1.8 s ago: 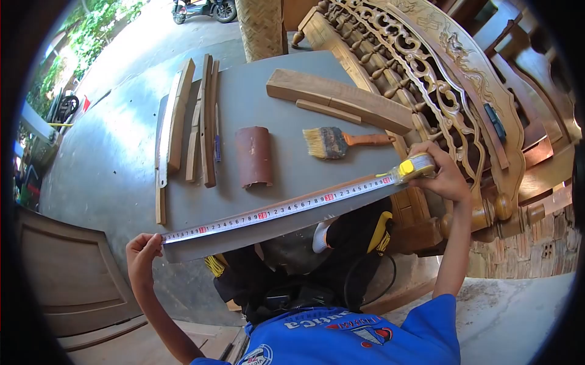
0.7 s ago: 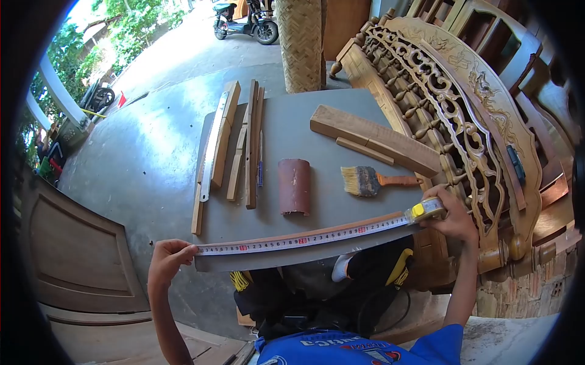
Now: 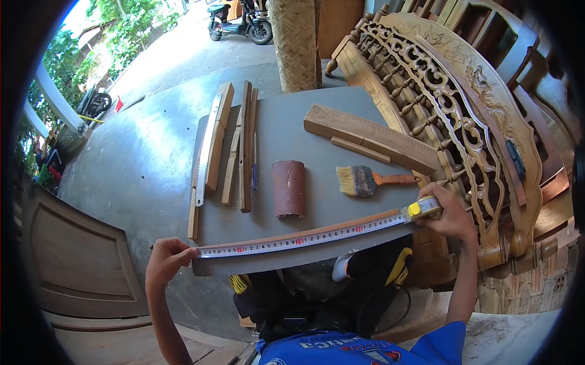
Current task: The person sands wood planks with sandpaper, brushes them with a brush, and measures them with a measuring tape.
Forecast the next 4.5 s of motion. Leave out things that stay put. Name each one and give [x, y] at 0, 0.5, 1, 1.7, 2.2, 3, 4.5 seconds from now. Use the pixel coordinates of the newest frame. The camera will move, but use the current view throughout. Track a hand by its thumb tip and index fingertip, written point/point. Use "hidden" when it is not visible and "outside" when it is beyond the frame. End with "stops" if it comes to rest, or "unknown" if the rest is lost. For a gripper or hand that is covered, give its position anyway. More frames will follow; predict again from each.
yellow tape measure: [422, 208] [423, 206] [424, 206] [424, 205] [423, 206] [428, 218] [390, 282]
left hand: [196, 249]/[192, 254] [195, 250]/[192, 253] [196, 249]/[191, 250] [194, 250]/[192, 251] [194, 250]/[192, 251] [185, 255]/[181, 253] [313, 243]/[317, 228]
right hand: [419, 223]/[424, 198] [417, 221]/[424, 196] [416, 222]/[424, 197] [417, 222]/[424, 196] [418, 221]/[423, 195] [422, 230]/[430, 205] [396, 286]/[381, 255]

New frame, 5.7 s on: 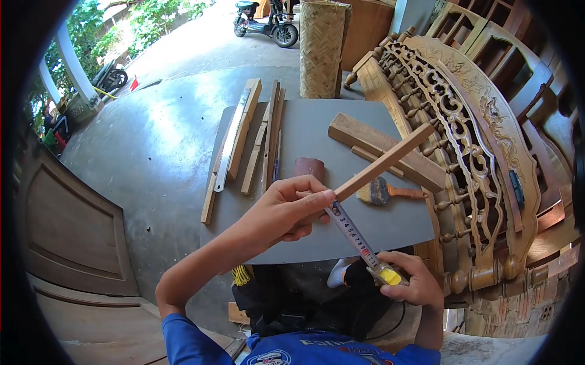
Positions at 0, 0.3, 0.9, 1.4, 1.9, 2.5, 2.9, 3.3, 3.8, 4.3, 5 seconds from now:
yellow tape measure: [388, 276] [385, 257] [359, 228] [369, 246] [372, 253] [347, 233] [354, 224] [356, 230] [357, 227] [374, 230] [423, 196]
long thin reddish wood strip: [336, 195] [336, 202] [331, 205] [313, 202] [321, 206] [335, 203] [322, 209] [322, 210] [327, 213] [342, 218] [303, 239]
left hand: [328, 189]/[327, 204] [336, 196]/[325, 209] [341, 196]/[333, 207] [319, 191]/[314, 203] [317, 204]/[325, 196] [319, 214]/[317, 217] [320, 207]/[316, 214] [323, 208]/[319, 215] [331, 208]/[328, 213] [344, 215]/[340, 217] [338, 243]/[344, 233]
right hand: [382, 294]/[378, 258] [375, 275]/[377, 228] [352, 243]/[355, 203] [358, 264]/[354, 223] [358, 263]/[352, 239] [331, 257]/[335, 219] [339, 240]/[345, 212] [349, 245]/[352, 216] [347, 237]/[352, 212] [374, 237]/[362, 217] [430, 202]/[422, 179]

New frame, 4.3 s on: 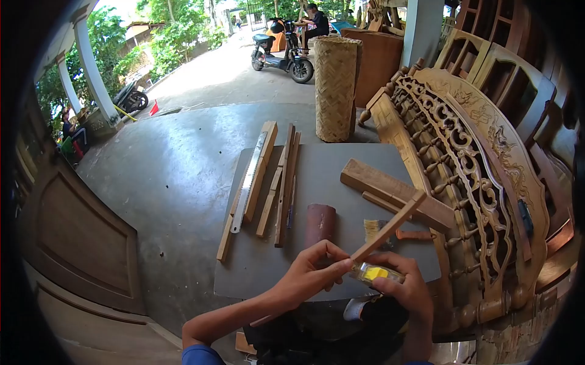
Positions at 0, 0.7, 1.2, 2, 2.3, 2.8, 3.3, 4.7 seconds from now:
yellow tape measure: [378, 275] [425, 242] [354, 204] stops
long thin reddish wood strip: [351, 260] [311, 277] [315, 277] [272, 167] [229, 149] [258, 167] [441, 161] hidden
paintbrush with orange handle: [393, 234] [393, 234] [393, 234] [420, 241] [423, 249] [424, 263] [571, 133] hidden
left hand: [350, 263]/[347, 263] [345, 285]/[351, 276] [329, 286]/[333, 272] [270, 178]/[269, 96] [206, 134]/[163, 28] [192, 69]/outside [472, 15]/[488, 13] unknown
right hand: [376, 283]/[367, 263] [429, 251]/[425, 226] [348, 209]/[355, 191] [459, 245]/[463, 235] [437, 239]/[437, 235] [416, 263]/[412, 248] [543, 147]/[558, 109] unknown

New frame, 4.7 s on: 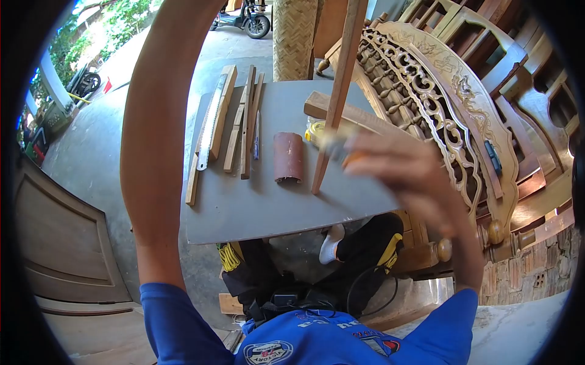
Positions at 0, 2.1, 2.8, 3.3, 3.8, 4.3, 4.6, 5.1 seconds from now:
long thin reddish wood strip: hidden hidden hidden [359, 52] [377, 139] [451, 170] [470, 177] [423, 167]
paintbrush with orange handle: hidden hidden hidden [372, 200] [431, 211] [454, 219] [468, 231] [414, 149]
thick wooden plank: [356, 119] [356, 119] [356, 119] [356, 119] [356, 119] [356, 119] [366, 132] [364, 139]

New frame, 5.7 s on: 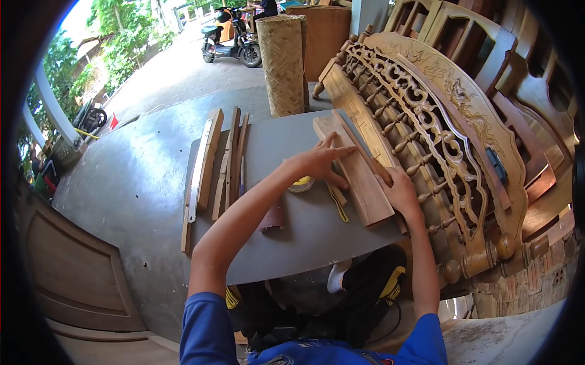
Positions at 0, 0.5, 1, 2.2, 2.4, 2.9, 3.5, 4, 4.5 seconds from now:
yellow tape measure: [301, 183] [301, 183] [300, 184] [348, 141] [371, 149] [356, 151] stops
long thin reddish wood strip: [367, 162] [400, 224] stops
short pale wood stick: [336, 192] [332, 186] [332, 156] [354, 130] [368, 139] [340, 133] [280, 214] [262, 195] [239, 182]
curled red sandpaper: [272, 217] [272, 217] [272, 217] [272, 217] [272, 217] [272, 217] [262, 193] [251, 183] [253, 182]
left hand: [342, 189]/[356, 147] [323, 184]/[334, 172] [324, 164]/[327, 153] [361, 157]/[339, 139] [377, 161]/[351, 145] [353, 153]/[329, 134] [279, 233]/[274, 201] [252, 208]/[255, 190] [237, 199]/[247, 183]

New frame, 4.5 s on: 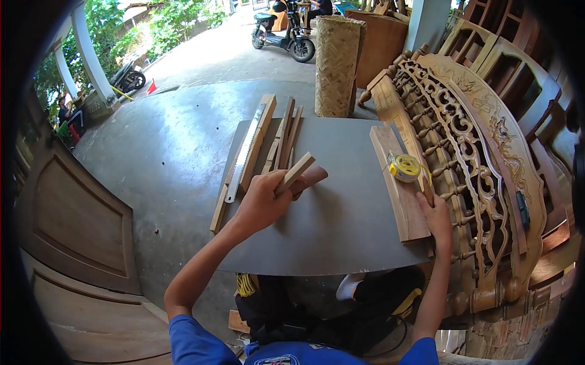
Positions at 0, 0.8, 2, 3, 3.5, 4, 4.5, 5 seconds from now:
paintbrush with orange handle: [428, 192] [427, 191] [341, 223] [339, 233] [351, 241] [412, 198] [409, 186] [416, 218]
short pale wood stick: [293, 173] [372, 144] [317, 213] [320, 221] [333, 200] [358, 198] [356, 196] [334, 208]
curled red sandpaper: [311, 177] [369, 145] [354, 152] stops
left hand: [289, 190]/[302, 177] [376, 159]/[373, 151] [315, 180]/[327, 184] [327, 207]/[334, 213] [332, 183]/[336, 187] [367, 201]/[375, 190] [369, 206]/[368, 201] [337, 188]/[352, 188]
right hand: [419, 194]/[425, 204] [419, 193]/[425, 204] [335, 243]/[335, 232] [334, 240]/[335, 232] [353, 239]/[353, 227] [419, 167]/[410, 176] [410, 161]/[401, 172] [405, 192]/[404, 200]

